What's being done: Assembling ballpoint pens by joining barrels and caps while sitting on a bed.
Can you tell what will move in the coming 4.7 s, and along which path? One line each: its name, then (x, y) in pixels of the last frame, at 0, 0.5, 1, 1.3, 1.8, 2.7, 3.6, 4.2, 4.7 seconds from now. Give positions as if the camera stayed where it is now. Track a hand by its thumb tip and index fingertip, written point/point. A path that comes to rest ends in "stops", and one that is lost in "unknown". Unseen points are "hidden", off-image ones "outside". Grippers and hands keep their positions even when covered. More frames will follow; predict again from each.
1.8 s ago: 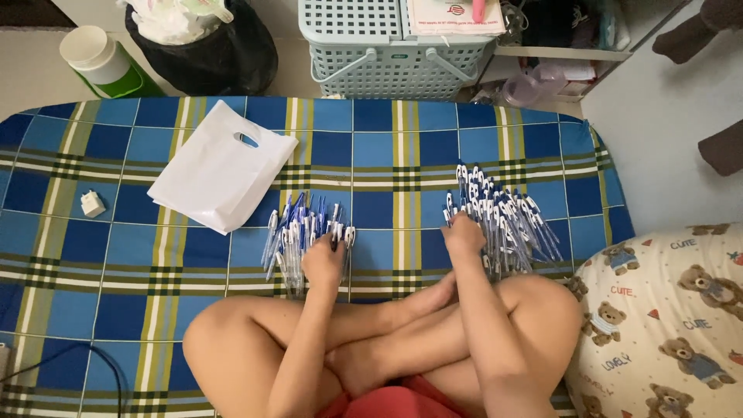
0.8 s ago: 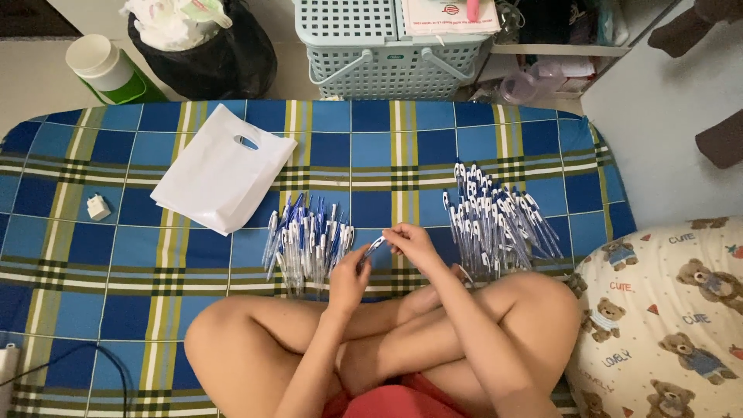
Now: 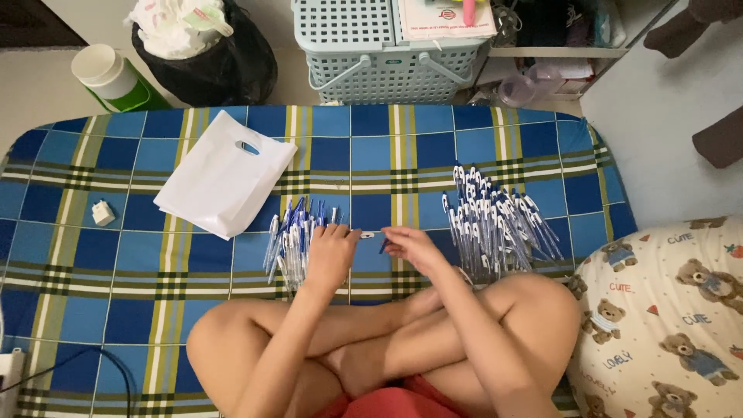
clear ballpoint pen with white clip: (361, 236) (366, 228) (334, 223) (328, 222) (346, 229) (331, 239) hidden hidden hidden
clear ballpoint pen with white clip: hidden hidden hidden hidden hidden (454, 218) (377, 241) (369, 257) (363, 248)
left hand: (353, 237)/(359, 236) (355, 228)/(360, 228) (325, 226)/(329, 224) (322, 225)/(328, 225) (343, 239)/(346, 232) (330, 249)/(326, 239) (375, 260)/(367, 239) (366, 260)/(373, 252) (361, 252)/(369, 245)
right hand: (384, 232)/(382, 230) (389, 228)/(384, 228) (392, 228)/(387, 229) (393, 227)/(389, 228) (383, 235)/(381, 236) (451, 219)/(456, 218) (378, 244)/(379, 240) (380, 240)/(381, 240) (383, 240)/(384, 240)

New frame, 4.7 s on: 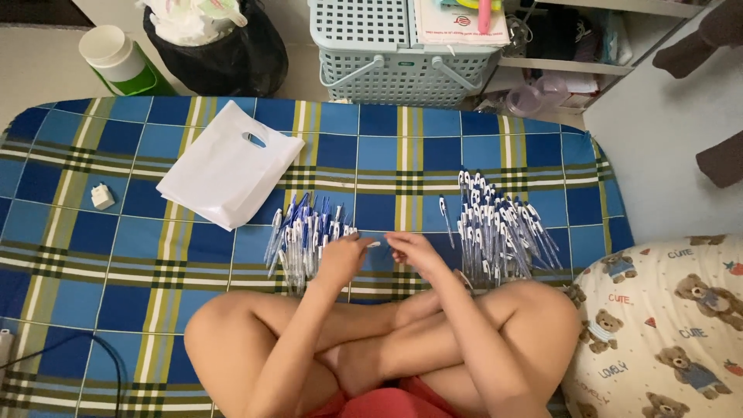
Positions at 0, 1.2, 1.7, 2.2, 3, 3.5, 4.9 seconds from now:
clear ballpoint pen with white clip: (368, 246) (379, 234) (368, 233) (358, 235) (374, 259) (371, 255) hidden
clear ballpoint pen with white clip: (446, 219) (446, 219) (446, 219) (446, 219) (446, 219) (446, 219) (370, 236)
left hand: (366, 250)/(374, 244) (362, 230)/(368, 233) (368, 219)/(380, 218) (353, 237)/(358, 237) (366, 236)/(368, 236) (373, 257)/(359, 239) (372, 245)/(367, 233)
right hand: (388, 240)/(388, 240) (386, 238)/(379, 237) (389, 228)/(388, 228) (394, 226)/(390, 227) (375, 254)/(376, 247) (386, 252)/(386, 241) (381, 263)/(376, 244)

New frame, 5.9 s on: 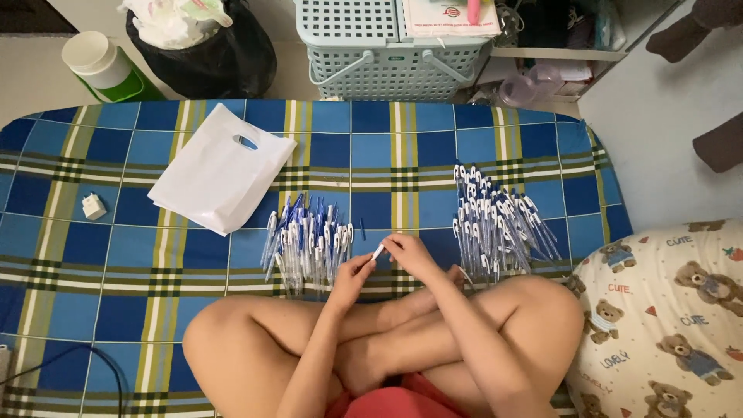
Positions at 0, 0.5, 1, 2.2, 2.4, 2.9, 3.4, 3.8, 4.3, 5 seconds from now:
right hand: (385, 240)/(381, 248) (386, 235)/(382, 240) (384, 237)/(377, 239) (383, 239)/(380, 246) (385, 240)/(382, 244) (384, 238)/(382, 243) (381, 239)/(381, 246) (369, 257)/(370, 257) (370, 262)/(369, 260) (370, 258)/(366, 254)

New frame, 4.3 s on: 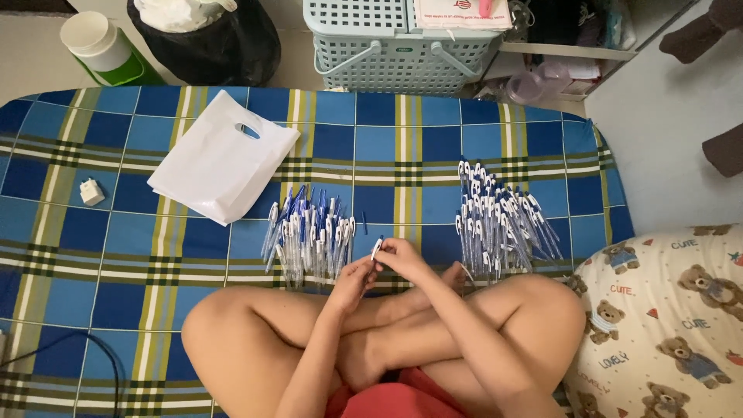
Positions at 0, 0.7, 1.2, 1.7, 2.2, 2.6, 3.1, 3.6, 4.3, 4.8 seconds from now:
right hand: (373, 257)/(371, 255) (373, 253)/(368, 249) (365, 253)/(363, 252) (370, 256)/(370, 251) (371, 257)/(365, 250) (376, 244)/(367, 235) (383, 229)/(375, 234) (384, 234)/(385, 239) (385, 238)/(383, 245) (385, 238)/(382, 246)

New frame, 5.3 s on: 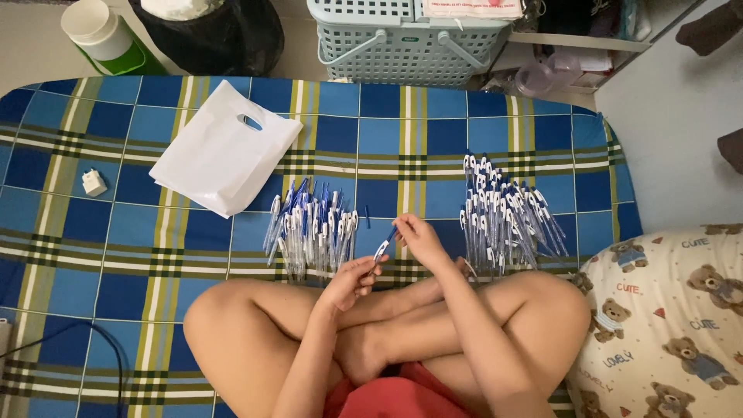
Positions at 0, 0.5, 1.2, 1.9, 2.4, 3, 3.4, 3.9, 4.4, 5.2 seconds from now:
clear ballpoint pen with white clip: (378, 253) (373, 248) (359, 235) (380, 245) (374, 252) (359, 212) (365, 215) (363, 219) (363, 219) hidden
clear ballpoint pen with white clip: hidden hidden hidden hidden hidden hidden (483, 204) (401, 234) (384, 247) (388, 232)
left hand: (374, 262)/(386, 258) (368, 258)/(378, 241) (340, 234)/(355, 239) (378, 255)/(378, 243) (379, 252)/(379, 243) (357, 224)/(353, 209) (365, 231)/(363, 218) (384, 247)/(376, 236) (380, 250)/(387, 249) (386, 237)/(379, 233)
right hand: (398, 220)/(393, 224) (388, 229)/(386, 228) (386, 230)/(382, 234) (396, 224)/(393, 226) (373, 242)/(380, 241) (476, 224)/(496, 218) (474, 221)/(482, 223) (406, 217)/(410, 214) (391, 229)/(390, 229) (396, 220)/(390, 226)

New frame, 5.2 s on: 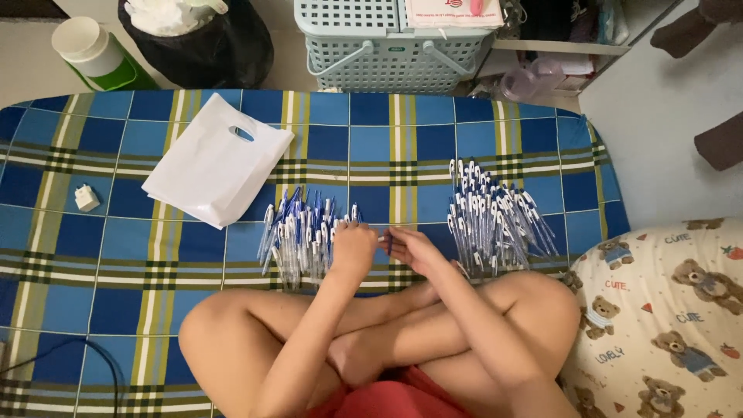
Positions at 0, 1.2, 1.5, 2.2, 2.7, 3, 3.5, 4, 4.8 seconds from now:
clear ballpoint pen with white clip: (380, 238) (377, 240) (380, 236) (352, 216) (348, 219) (344, 224) hidden hidden hidden
clear ballpoint pen with white clip: hidden hidden (451, 233) (446, 225) (434, 207) (407, 220) (373, 244) (374, 250) (375, 252)
left hand: (378, 243)/(371, 239) (382, 246)/(385, 248) (382, 241)/(381, 244) (350, 238)/(347, 240) (346, 224)/(344, 221) (345, 229)/(332, 209) (376, 253)/(375, 245) (373, 260)/(375, 250) (368, 262)/(372, 249)
right hand: (388, 226)/(382, 232) (382, 226)/(383, 227) (383, 231)/(382, 233) (448, 230)/(451, 234) (431, 207)/(436, 207) (414, 208)/(415, 204) (383, 228)/(383, 231) (384, 236)/(383, 234) (385, 237)/(390, 246)

